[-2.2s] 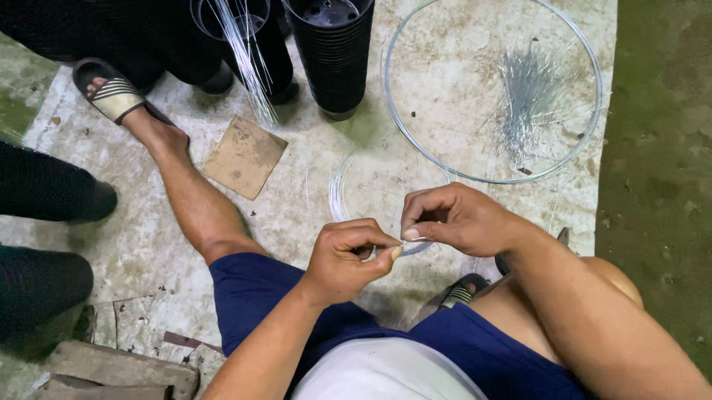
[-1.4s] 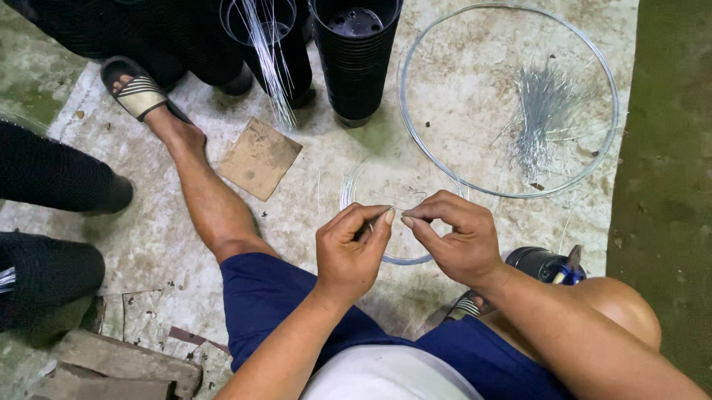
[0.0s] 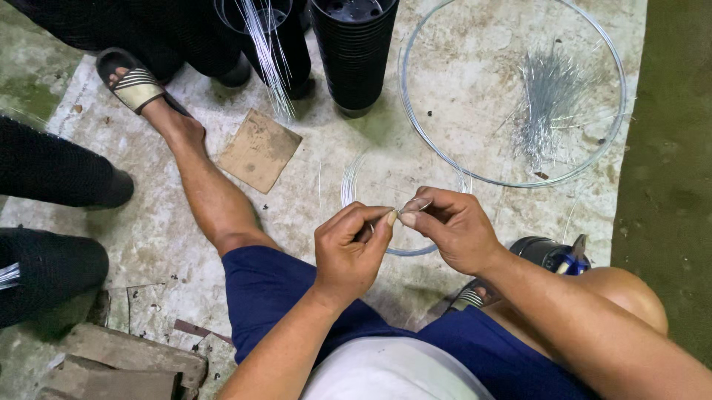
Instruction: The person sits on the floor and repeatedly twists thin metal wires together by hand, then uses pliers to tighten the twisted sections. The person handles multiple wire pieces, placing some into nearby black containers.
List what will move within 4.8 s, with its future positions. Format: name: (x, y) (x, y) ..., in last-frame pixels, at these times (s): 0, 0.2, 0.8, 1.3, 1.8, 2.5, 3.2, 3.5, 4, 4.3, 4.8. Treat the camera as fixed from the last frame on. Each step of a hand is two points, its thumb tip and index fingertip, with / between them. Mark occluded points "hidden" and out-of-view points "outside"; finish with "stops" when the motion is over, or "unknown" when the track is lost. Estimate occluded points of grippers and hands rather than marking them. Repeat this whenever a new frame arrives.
thin twisted metal wires: (397, 212) (397, 208) (398, 206) (405, 231) (405, 232) (397, 230) (398, 235) (395, 230) (401, 237) (406, 247) (402, 243)
left hand: (391, 219)/(392, 213) (390, 214)/(388, 207) (392, 212)/(392, 204) (397, 238)/(400, 233) (391, 241)/(394, 236) (390, 239)/(388, 236) (389, 243)/(386, 243) (390, 235)/(389, 242) (395, 242)/(395, 245) (400, 254)/(395, 251) (390, 258)/(393, 247)
right hand: (407, 219)/(405, 221) (406, 217)/(405, 216) (405, 218)/(406, 210) (417, 231)/(416, 227) (423, 217)/(409, 212) (405, 238)/(406, 229) (411, 249)/(406, 234) (403, 241)/(404, 226) (412, 240)/(409, 233) (411, 245)/(411, 251) (405, 233)/(406, 246)

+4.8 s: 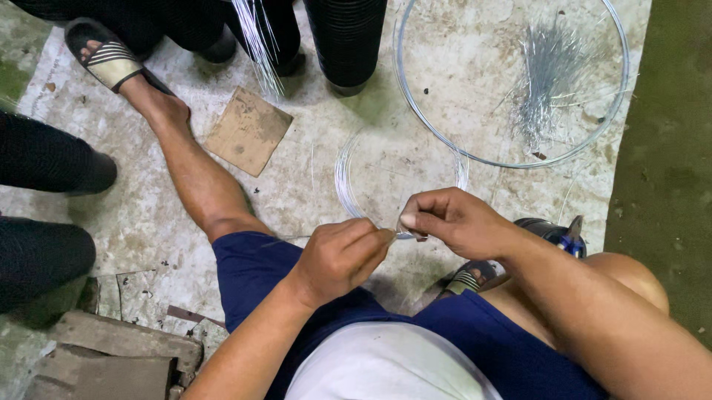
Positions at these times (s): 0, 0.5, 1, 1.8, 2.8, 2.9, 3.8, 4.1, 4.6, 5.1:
thin twisted metal wires: (398, 231) (393, 227) (394, 244) (399, 237) (455, 187) (456, 187) (433, 189) (414, 159) (418, 177) (416, 175)
pliers with blue and cream handles: (572, 238) (572, 238) (572, 238) (572, 238) (572, 238) (565, 256) (542, 200) (408, 221) (398, 243) (407, 241)
left hand: (386, 247)/(389, 236) (383, 238)/(384, 229) (384, 259)/(380, 254) (390, 238)/(386, 232) (442, 233)/(444, 227) (436, 233)/(437, 223) (396, 232)/(398, 212) (371, 223)/(368, 206) (375, 237)/(378, 209) (382, 230)/(382, 211)
right hand: (402, 221)/(402, 234) (402, 233)/(401, 222) (404, 250)/(406, 243) (415, 248)/(413, 238) (522, 211)/(547, 206) (528, 226)/(562, 222) (538, 211)/(559, 200) (447, 244)/(452, 240) (418, 270)/(415, 257) (422, 268)/(420, 247)

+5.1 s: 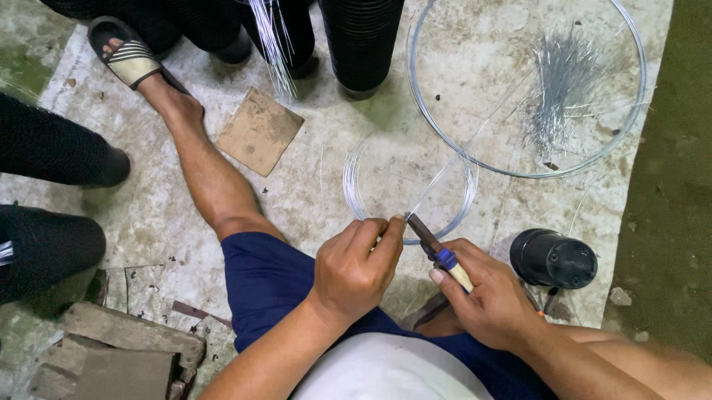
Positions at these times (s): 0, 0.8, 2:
thin twisted metal wires: (436, 182) (437, 186) (451, 176)
left hand: (399, 236)/(400, 217) (400, 233)/(402, 224) (404, 231)/(407, 233)

